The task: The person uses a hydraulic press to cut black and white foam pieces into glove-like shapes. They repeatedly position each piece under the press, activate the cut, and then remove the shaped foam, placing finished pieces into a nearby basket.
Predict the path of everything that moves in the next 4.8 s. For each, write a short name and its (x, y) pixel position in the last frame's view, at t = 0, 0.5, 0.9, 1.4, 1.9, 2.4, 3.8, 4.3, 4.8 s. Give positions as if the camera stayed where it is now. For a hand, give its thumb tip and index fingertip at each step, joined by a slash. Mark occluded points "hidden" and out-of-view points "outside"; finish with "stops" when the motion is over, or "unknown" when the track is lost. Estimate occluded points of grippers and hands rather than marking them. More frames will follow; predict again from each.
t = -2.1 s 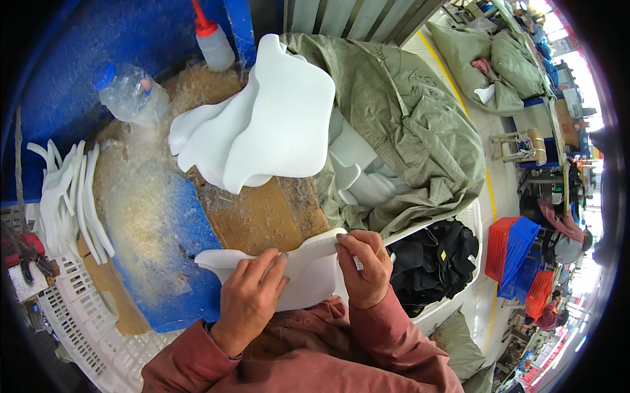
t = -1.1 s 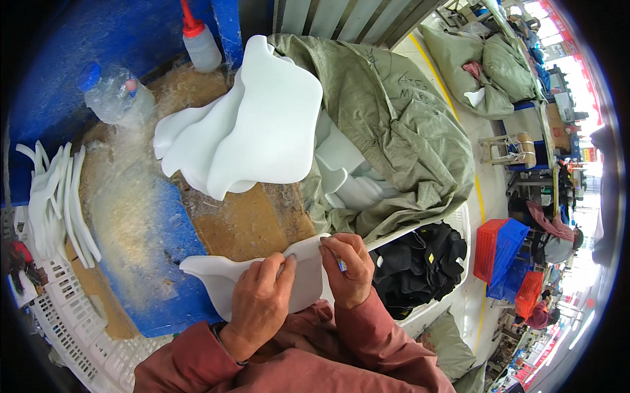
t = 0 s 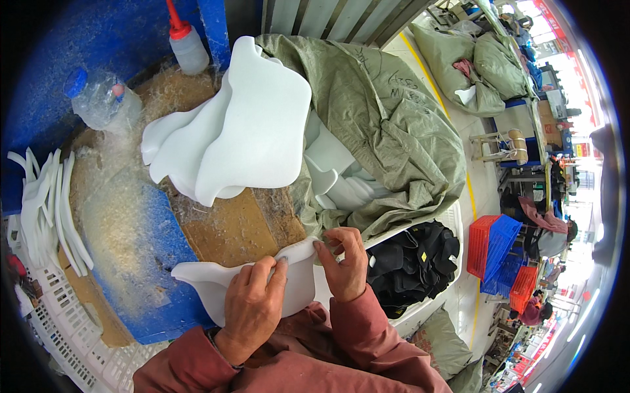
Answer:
white contoured foam panel with edge strip: (241, 277) (241, 283) (253, 289) (256, 297) (257, 314) (259, 323) (245, 316) (261, 315) (251, 317)
left hand: (279, 284)/(281, 262) (282, 280)/(282, 261) (273, 282)/(277, 263) (303, 275)/(303, 259) (298, 276)/(301, 270) (294, 281)/(295, 277) (305, 278)/(307, 269) (292, 290)/(290, 258) (297, 290)/(300, 255)
right hand: (318, 245)/(326, 234) (319, 246)/(323, 227) (317, 256)/(322, 233) (321, 269)/(322, 247) (315, 276)/(314, 255) (314, 276)/(313, 256) (312, 269)/(313, 249) (323, 278)/(322, 254) (309, 287)/(307, 267)

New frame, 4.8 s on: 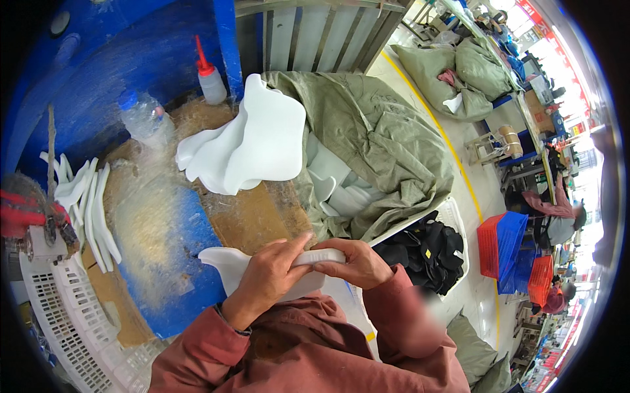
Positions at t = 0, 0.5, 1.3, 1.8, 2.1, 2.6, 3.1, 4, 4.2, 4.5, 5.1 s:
white contoured foam panel with edge strip: (271, 271) (274, 280) (266, 290) (208, 320) (159, 348) (72, 354) (87, 349) stops
white contoured foam panel: (270, 136) (270, 136) (270, 136) (270, 136) (270, 136) (279, 127) (355, 72) (121, 308) (108, 310) (108, 305) (116, 282)
left hand: (310, 267)/(309, 232) (266, 282)/(263, 260) (236, 307)/(226, 295) (176, 347)/(176, 321) (136, 374)/(119, 349) (98, 390)/(80, 382) (130, 331)/(112, 307) (116, 334)/(95, 309) (105, 335)/(86, 311) (105, 331)/(86, 306) (106, 311)/(89, 285)
right hand: (320, 265)/(317, 251) (327, 269)/(323, 259) (303, 287)/(301, 281) (270, 310)/(247, 292) (201, 336)/(178, 312) (285, 170)/(269, 143) (383, 125)/(378, 96) (137, 263)/(141, 261) (120, 264)/(123, 261) (120, 260)/(120, 256) (134, 237)/(131, 224)

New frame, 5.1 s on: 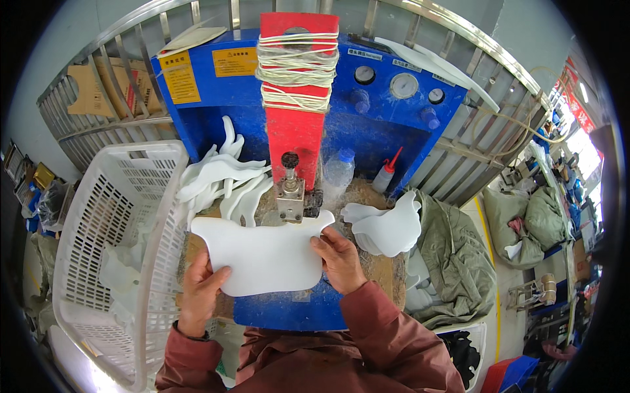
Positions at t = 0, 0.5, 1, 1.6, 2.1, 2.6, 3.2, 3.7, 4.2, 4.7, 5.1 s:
white contoured foam panel: (266, 257) (287, 251) (295, 242) (293, 247) (317, 253) (335, 260) (347, 269) (328, 284) (316, 295) (304, 303) (296, 306)
left hand: (228, 269)/(223, 242) (249, 261)/(245, 234) (256, 248)/(250, 220) (254, 253)/(246, 222) (275, 261)/(265, 228) (293, 267)/(283, 235) (307, 275)/(298, 244) (289, 290)/(285, 262) (277, 301)/(276, 279) (261, 310)/(258, 284) (248, 314)/(244, 289)
right hand: (313, 239)/(306, 230) (335, 233)/(328, 227) (344, 222)/(338, 217) (344, 229)/(337, 225) (366, 241)/(359, 231) (380, 252)/(375, 243) (392, 264)/(388, 252) (374, 277)/(369, 269) (360, 288)/(357, 282) (344, 294)/(340, 289) (338, 297)/(332, 292)

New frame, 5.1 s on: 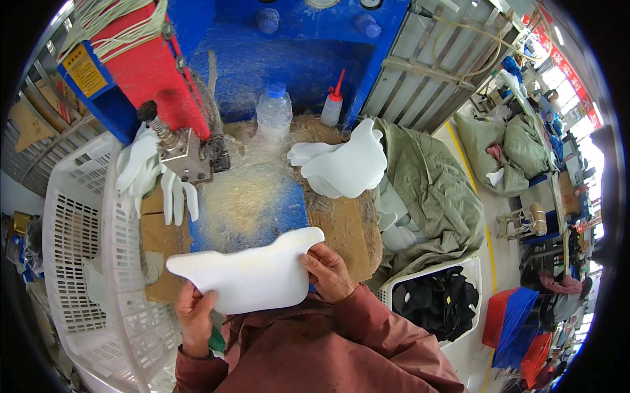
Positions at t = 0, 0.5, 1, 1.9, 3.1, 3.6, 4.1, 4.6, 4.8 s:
white contoured foam panel: (252, 278) (258, 277) stops
curved white foam strip: hidden hidden hidden hidden (129, 175) (142, 148) (228, 270) (264, 301) (268, 292)
left hand: (211, 295)/(200, 268) (219, 296)/(216, 280) (156, 175)/(141, 159) (168, 119)/(153, 130) (134, 168)/(129, 176) (145, 156)/(137, 145) (220, 291)/(221, 288) (252, 316)/(254, 308) (211, 292)/(206, 276)
right hand: (302, 256)/(295, 251) (301, 258)/(302, 263) (300, 254)/(297, 252) (306, 255)/(302, 253) (339, 246)/(339, 245) (333, 248)/(333, 240) (265, 302)/(250, 265) (286, 322)/(267, 291) (294, 308)/(272, 285)

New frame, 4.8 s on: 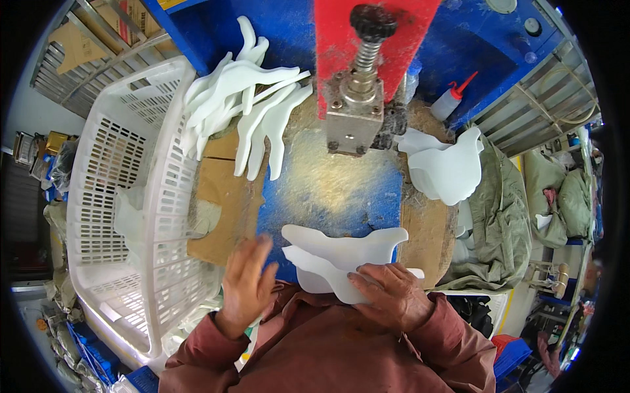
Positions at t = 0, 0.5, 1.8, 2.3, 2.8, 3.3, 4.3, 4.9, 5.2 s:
white contoured foam panel: (345, 255) (345, 255) (332, 264) (331, 265) (348, 264) (350, 264) (345, 260) stops
curved white foam strip: (343, 283) (345, 262) (342, 246) (331, 243) (350, 245) (348, 246) (344, 245) stops
left hand: (277, 269)/(278, 251) (279, 256)/(282, 237) (282, 233)/(278, 230) (307, 240)/(311, 227) (329, 250)/(337, 233) (338, 255)/(346, 236) (361, 258)/(368, 244) stops
right hand: (362, 305)/(353, 278) (356, 283)/(344, 262) (345, 260)/(338, 242) (346, 259)/(339, 245) (380, 258)/(380, 243) (382, 245)/(382, 238) (401, 247)/(401, 240) (400, 238)/(401, 233) (399, 236)/(399, 231)

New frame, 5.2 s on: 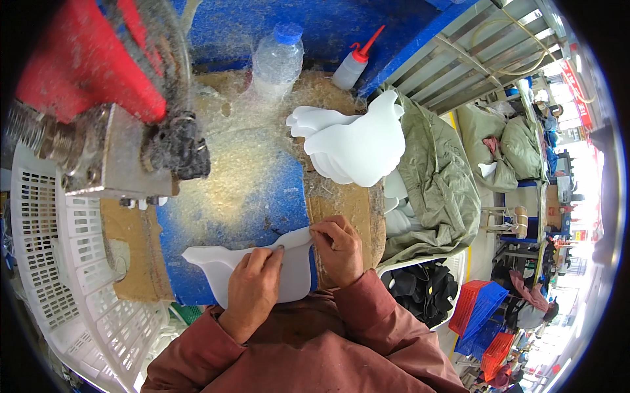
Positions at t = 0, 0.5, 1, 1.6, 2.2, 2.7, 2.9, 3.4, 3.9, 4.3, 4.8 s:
white contoured foam panel: (258, 271) (254, 274) (242, 294) (240, 302) (252, 308) (242, 296) (216, 311) (273, 316) (205, 325) (56, 307) (56, 307)
curved white foam strip: (252, 254) (251, 253) (259, 245) (261, 247) (256, 271) (245, 285) (220, 320) (276, 306) (204, 292) hidden hidden
left hand: (277, 266)/(280, 249) (278, 266)/(283, 248) (276, 256)/(279, 240) (272, 259)/(274, 243) (252, 278)/(258, 252) (232, 282)/(238, 267) (207, 297)/(213, 271) (231, 325)/(233, 301) (164, 335)/(157, 301) (61, 315)/(42, 300) (147, 280)/(131, 247)
right hand: (315, 232)/(314, 227) (313, 230)/(322, 225) (325, 219)/(329, 212) (314, 241)/(314, 230) (303, 295)/(293, 285) (247, 299)/(241, 277) (238, 334)/(227, 325) (307, 322)/(293, 306) (278, 297)/(260, 261) (376, 169)/(387, 150) (366, 143)/(393, 127)

